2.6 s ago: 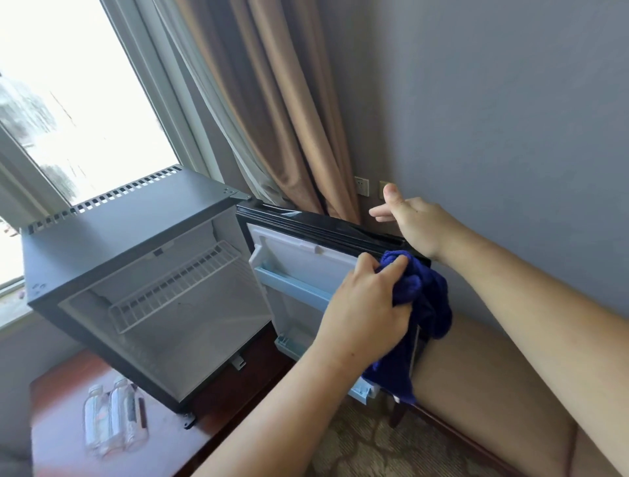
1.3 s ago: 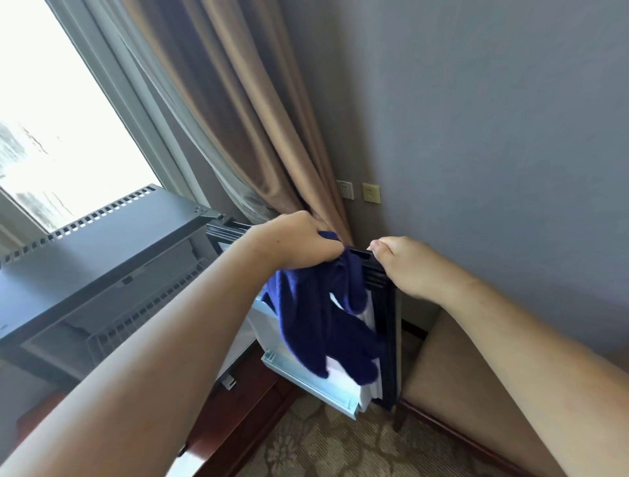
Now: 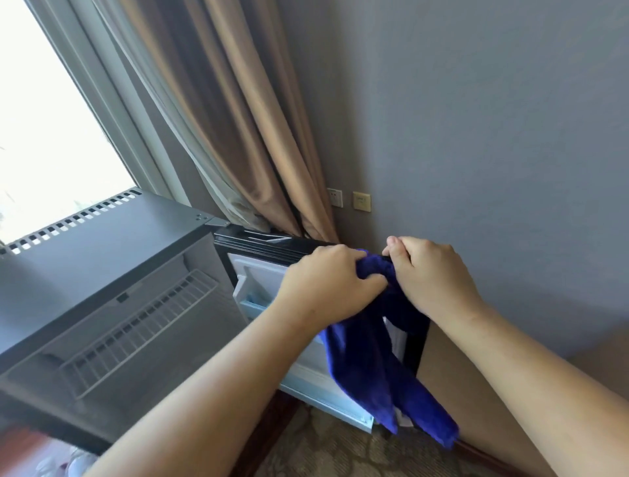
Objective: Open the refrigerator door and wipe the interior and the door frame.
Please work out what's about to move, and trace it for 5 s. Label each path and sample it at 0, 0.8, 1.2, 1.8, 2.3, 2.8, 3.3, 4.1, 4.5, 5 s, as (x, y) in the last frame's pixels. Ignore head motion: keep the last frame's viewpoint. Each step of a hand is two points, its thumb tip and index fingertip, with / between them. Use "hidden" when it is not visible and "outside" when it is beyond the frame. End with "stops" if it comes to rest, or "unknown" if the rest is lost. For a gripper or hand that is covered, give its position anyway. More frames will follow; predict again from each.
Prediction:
blue cleaning cloth: (371, 344) (457, 347) (460, 349) (432, 330) (447, 338) (433, 329) (401, 344) (385, 367) (263, 334) (286, 304)
black mini fridge door with blue shelves: (319, 334) (354, 336) (346, 332) (340, 326) (339, 327) (335, 325) (335, 326) (324, 326) (327, 321) (327, 321)
left hand: (377, 279)/(359, 274) (432, 322)/(413, 273) (457, 355)/(431, 309) (417, 308)/(401, 266) (440, 309)/(426, 265) (435, 298)/(423, 263) (407, 291)/(402, 262) (358, 335)/(357, 300) (240, 318)/(234, 295) (288, 289)/(275, 279)
right hand: (396, 238)/(392, 257) (436, 259)/(420, 242) (438, 255)/(423, 238) (438, 254)/(424, 238) (437, 253)/(423, 238) (438, 250)/(421, 236) (437, 252)/(421, 240) (428, 245)/(415, 229) (347, 332)/(338, 318) (381, 371)/(371, 365)

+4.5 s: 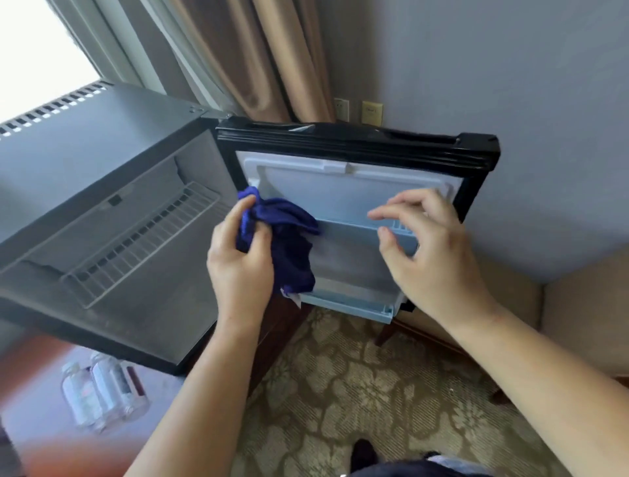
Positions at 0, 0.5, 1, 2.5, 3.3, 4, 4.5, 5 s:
blue cleaning cloth: (283, 238) (305, 209) (396, 232) (462, 200) (417, 285) (461, 180) (447, 209) (422, 254)
black mini fridge door with blue shelves: (346, 236) (346, 236) (346, 236) (359, 211) (367, 211) (361, 199) stops
left hand: (256, 221)/(247, 195) (308, 191)/(291, 181) (411, 193)/(393, 183) (399, 201)/(399, 200) (397, 198)/(398, 196) (403, 187)/(404, 187) stops
right hand: (381, 233)/(372, 218) (407, 277)/(397, 271) (453, 282)/(442, 276) (455, 182)/(455, 189) (413, 266)/(416, 278) (465, 147)/(456, 160) (445, 181)/(434, 202) (426, 234)/(418, 256)

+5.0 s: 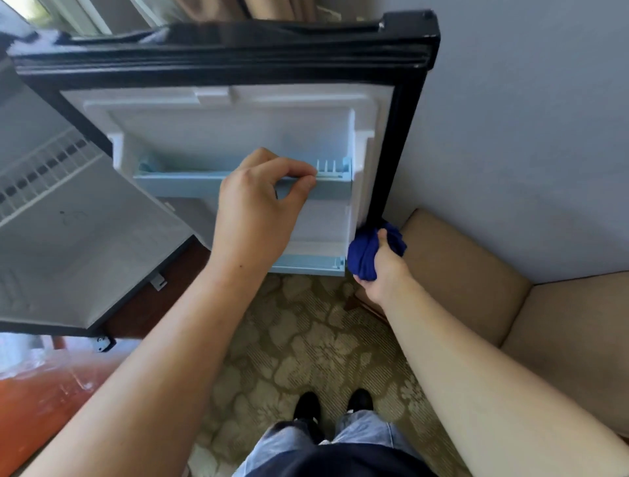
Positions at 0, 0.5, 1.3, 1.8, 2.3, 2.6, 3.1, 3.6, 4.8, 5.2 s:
blue cleaning cloth: (371, 250) (382, 279) (276, 242) (270, 245) (278, 242) (303, 238) (274, 248) (225, 242) (309, 237) (280, 235)
black mini fridge door with blue shelves: (251, 187) (248, 189) (255, 190) (246, 180) (254, 180) (259, 179) (251, 188) (250, 193) (259, 183) (260, 173)
left hand: (307, 177)/(310, 172) (298, 181)/(305, 170) (125, 190)/(158, 166) (133, 192)/(162, 157) (138, 193)/(161, 158) (143, 194)/(164, 159) (137, 197)/(158, 163) (125, 203)/(151, 165) (130, 192)/(161, 166) (138, 190)/(167, 162)
right hand: (377, 227)/(370, 249) (377, 273)/(386, 266) (270, 232)/(293, 231) (231, 232)/(246, 249) (248, 244)/(272, 244) (288, 244)/(318, 238) (253, 246)/(283, 250) (222, 223)/(238, 227) (317, 229)/(321, 238) (283, 228)/(289, 242)

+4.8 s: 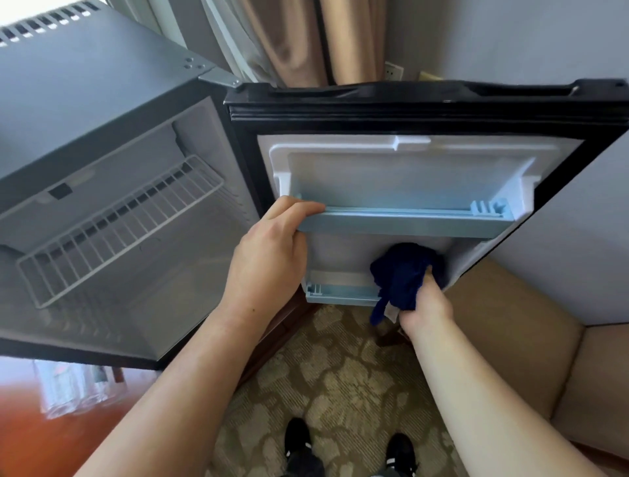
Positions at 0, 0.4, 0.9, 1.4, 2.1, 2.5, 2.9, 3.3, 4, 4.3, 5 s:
blue cleaning cloth: (404, 274) (366, 270) (349, 264) (433, 261) (480, 285) (461, 271) (434, 268) (429, 291) (476, 263) (507, 277) (509, 274)
black mini fridge door with blue shelves: (398, 224) (396, 214) (395, 225) (397, 220) (392, 219) (391, 217) (397, 205) stops
left hand: (289, 229)/(321, 206) (293, 228)/(323, 201) (291, 235)/(321, 206) (298, 236)/(326, 204) (302, 244)/(325, 201) (307, 247)/(325, 199) (409, 297)/(355, 227) (438, 310)/(414, 273) (466, 267)/(469, 238) (493, 283)/(509, 259) (498, 285)/(510, 245)
right hand: (419, 267)/(412, 275) (374, 264)/(372, 278) (364, 256)/(350, 258) (456, 243)/(440, 243) (516, 277)/(487, 262) (500, 264)/(474, 244) (441, 265)/(437, 251) (447, 295)/(434, 277) (548, 223)/(568, 182) (530, 245)/(534, 216) (543, 287)/(537, 271)

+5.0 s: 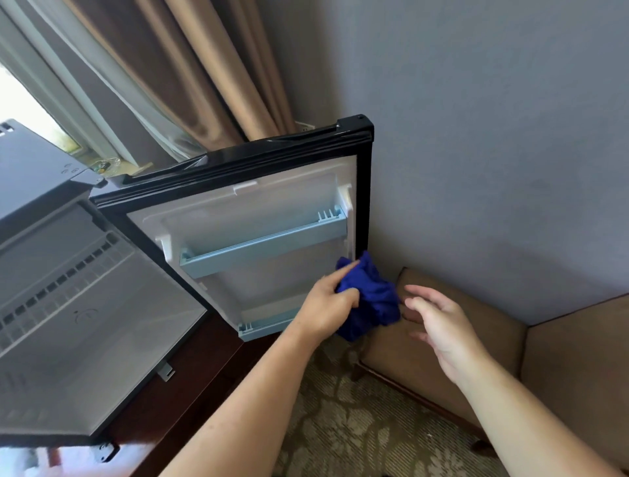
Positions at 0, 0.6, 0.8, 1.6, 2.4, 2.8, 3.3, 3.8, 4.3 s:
blue cleaning cloth: (368, 295) (279, 339) (224, 338) (175, 289) (244, 326) (223, 341) (138, 346) (130, 368) (123, 390)
black mini fridge door with blue shelves: (263, 250) (263, 250) (263, 250) (263, 250) (264, 207) (210, 241) stops
left hand: (356, 307)/(369, 270) (270, 346)/(262, 319) (211, 346)/(204, 317) (156, 312)/(151, 275) (232, 336)/(236, 314) (212, 347)/(215, 326) (140, 355)/(140, 333) (124, 377)/(118, 364) (122, 415)/(99, 393)
right hand: (408, 301)/(403, 288) (295, 326)/(305, 307) (239, 327)/(240, 307) (191, 305)/(183, 284) (245, 336)/(249, 317) (228, 346)/(243, 324) (109, 355)/(147, 321) (121, 364)/(129, 347) (131, 385)/(123, 374)

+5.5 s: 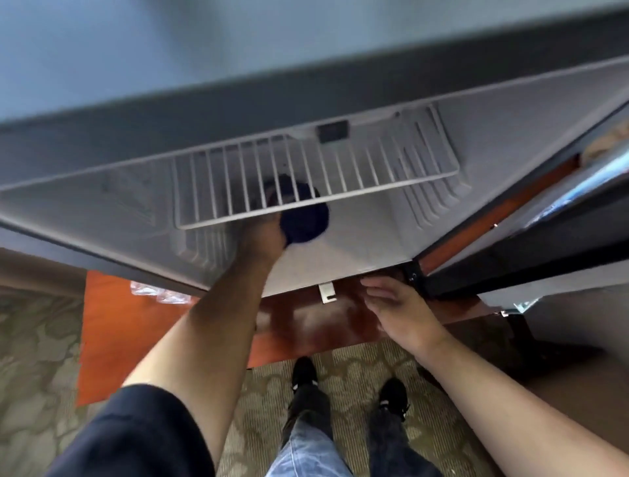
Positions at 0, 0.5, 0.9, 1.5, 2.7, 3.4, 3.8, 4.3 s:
blue cleaning cloth: (298, 211) (295, 230) (313, 291) (320, 219) (370, 260) (289, 222) (310, 228) (361, 244)
left hand: (277, 223)/(280, 203) (271, 256)/(283, 225) (284, 322)/(307, 285) (310, 250)/(311, 208) (367, 293)/(391, 266) (285, 253)/(288, 206) (306, 260)/(309, 220) (349, 253)/(348, 220)
right hand: (368, 301)/(359, 285) (398, 323)/(386, 316) (382, 325)/(371, 318) (407, 308)/(394, 299) (402, 313)/(405, 277) (319, 234)/(324, 198) (366, 266)/(372, 238) (428, 300)/(427, 280)

